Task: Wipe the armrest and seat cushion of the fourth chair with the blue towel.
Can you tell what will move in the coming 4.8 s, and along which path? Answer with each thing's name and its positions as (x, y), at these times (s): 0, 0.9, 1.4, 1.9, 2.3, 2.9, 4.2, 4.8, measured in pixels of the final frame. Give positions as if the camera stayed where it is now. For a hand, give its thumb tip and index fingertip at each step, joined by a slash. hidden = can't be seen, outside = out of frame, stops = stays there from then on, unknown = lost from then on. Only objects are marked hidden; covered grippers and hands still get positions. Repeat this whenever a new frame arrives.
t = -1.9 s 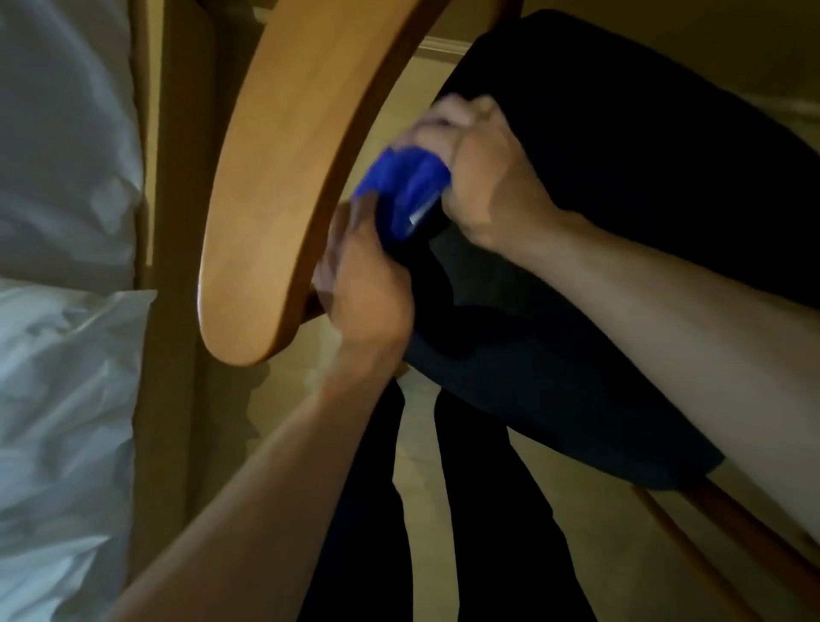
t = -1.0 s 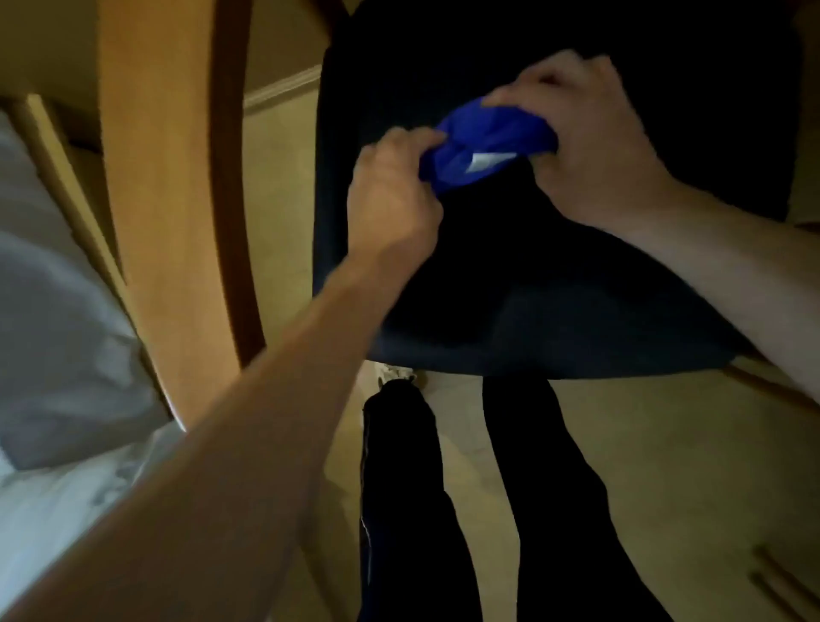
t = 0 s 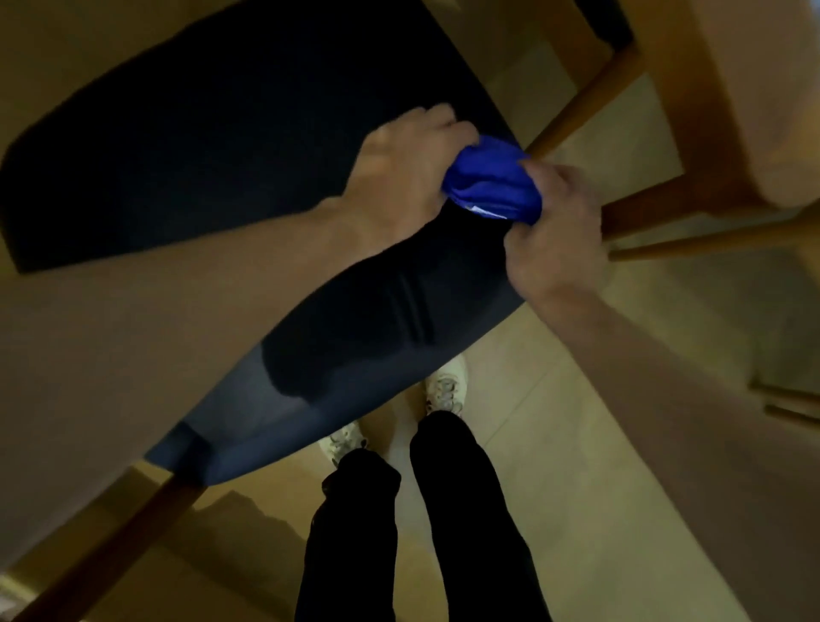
blue towel: (492, 180) (518, 177) (519, 164) (355, 370) (575, 238) (313, 410) (166, 398) (250, 433)
left hand: (441, 175)/(470, 142) (469, 163)/(502, 148) (487, 133)/(521, 112) (310, 379)/(358, 359) (552, 214)/(582, 175) (263, 413)/(305, 384) (168, 469)/(123, 426) (283, 476)/(272, 468)
right hand: (524, 224)/(525, 163) (531, 230)/(539, 172) (539, 229)/(540, 156) (372, 431)/(371, 371) (585, 299)/(589, 247) (342, 465)/(333, 403) (233, 379)/(144, 373) (279, 381)/(229, 433)

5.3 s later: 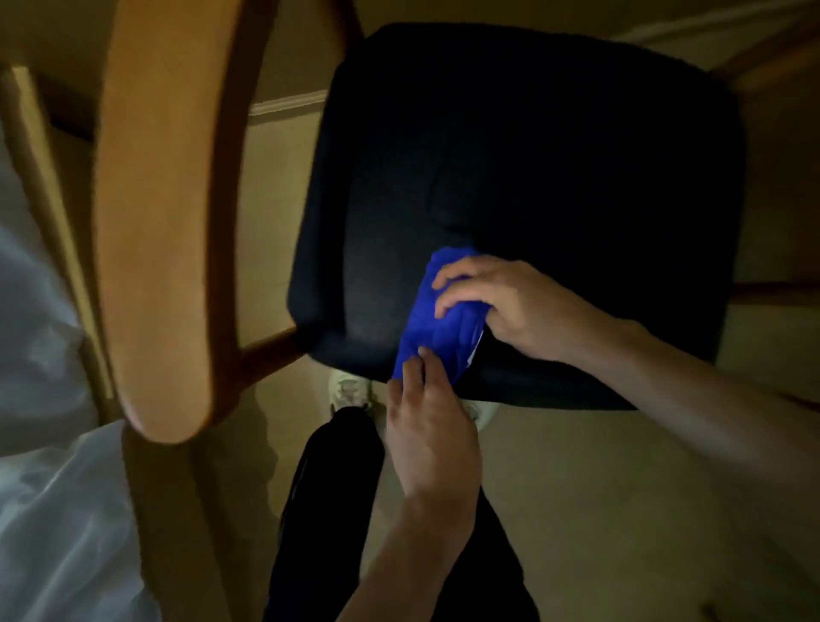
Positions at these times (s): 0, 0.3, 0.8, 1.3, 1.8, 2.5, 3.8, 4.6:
blue towel: (442, 318) (599, 345) (537, 331) (399, 148) (484, 355) (454, 343) (452, 5) outside
left hand: (442, 401)/(425, 356) (563, 365)/(560, 339) (502, 330)/(512, 326) (363, 169)/(359, 139) (445, 370)/(450, 353) (414, 341)/(439, 323) outside outside
right hand: (501, 306)/(444, 313) (647, 354)/(602, 318) (570, 383)/(567, 329) (457, 146)/(418, 118) (528, 370)/(492, 330) (480, 399)/(468, 335) (457, 29)/outside outside

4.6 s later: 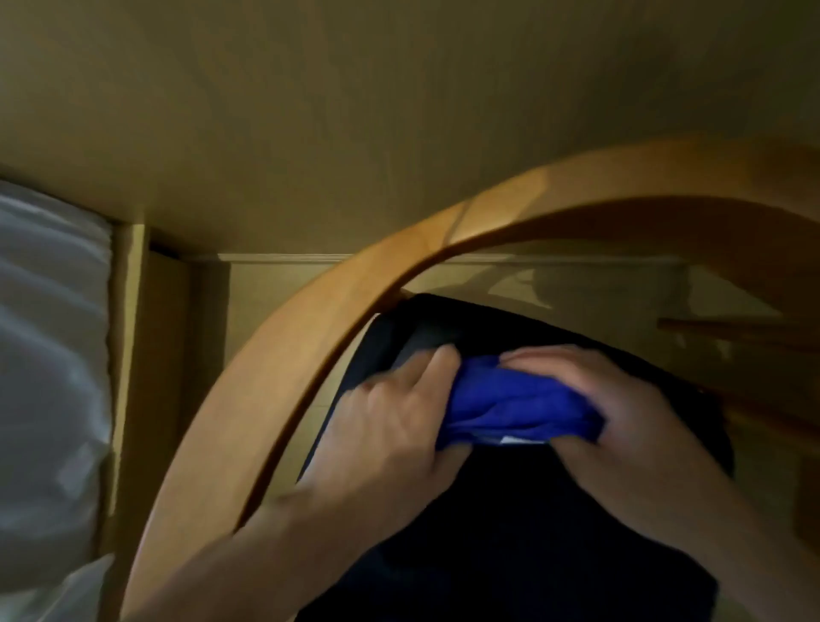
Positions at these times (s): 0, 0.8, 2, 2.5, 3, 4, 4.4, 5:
blue towel: (510, 401) outside (137, 610) (401, 254) (808, 152) outside outside outside
left hand: (482, 433)/(475, 362) outside/(79, 591) outside/(120, 577) (332, 231)/(372, 195) (734, 91)/(813, 76) (741, 246)/(752, 173) outside outside
right hand: (552, 433)/(501, 365) outside outside/(157, 563) (431, 294)/(420, 224) outside outside outside outside

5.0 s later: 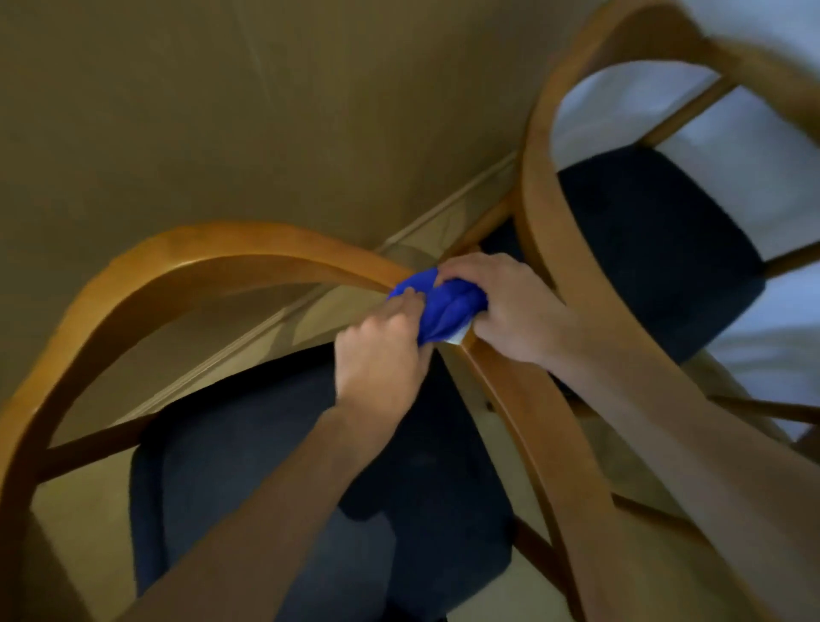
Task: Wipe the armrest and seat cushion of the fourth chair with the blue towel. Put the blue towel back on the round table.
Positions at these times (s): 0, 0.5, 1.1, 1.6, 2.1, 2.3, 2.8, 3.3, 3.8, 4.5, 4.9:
blue towel: (445, 307) (580, 484) outside hidden hidden hidden hidden hidden hidden hidden hidden
left hand: (424, 339)/(416, 311) (557, 509)/(555, 484) outside unknown
right hand: (468, 309)/(438, 281) (599, 502)/(574, 458) outside unknown

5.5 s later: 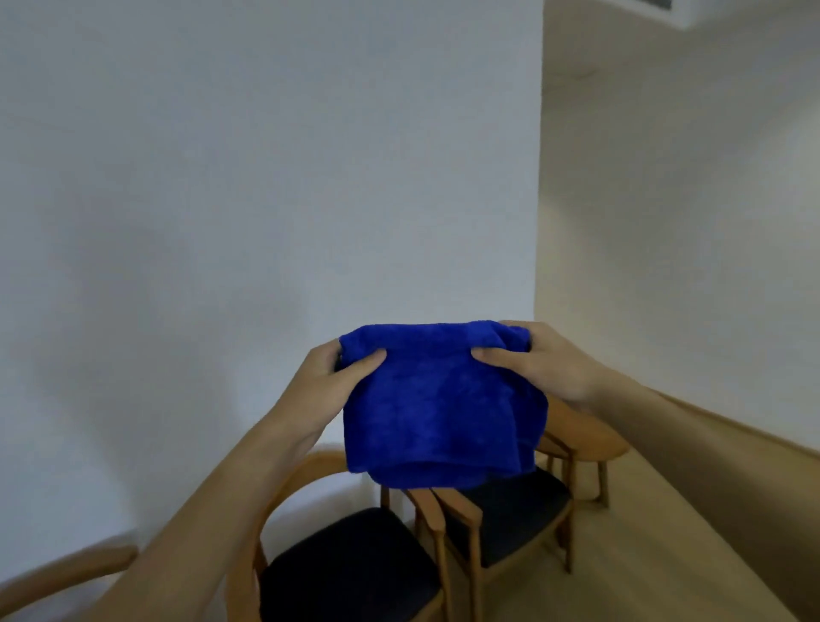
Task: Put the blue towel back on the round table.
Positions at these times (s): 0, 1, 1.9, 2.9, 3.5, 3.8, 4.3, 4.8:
blue towel: (439, 403) (607, 328) (659, 326) (611, 339) (598, 359) (593, 379) (575, 412) (566, 412)
left hand: (383, 347)/(390, 343) (569, 293)/(586, 295) (650, 308)/(648, 314) (592, 323)/(584, 323) (582, 354)/(572, 352) (576, 377)/(568, 377) (561, 413)/(553, 411) (556, 413)/(547, 406)
right hand: (472, 347)/(466, 343) (639, 299)/(632, 297) (669, 304)/(669, 305) (621, 330)/(620, 328) (599, 349)/(602, 353) (593, 370)/(593, 372) (580, 404)/(579, 406) (565, 403)/(557, 400)

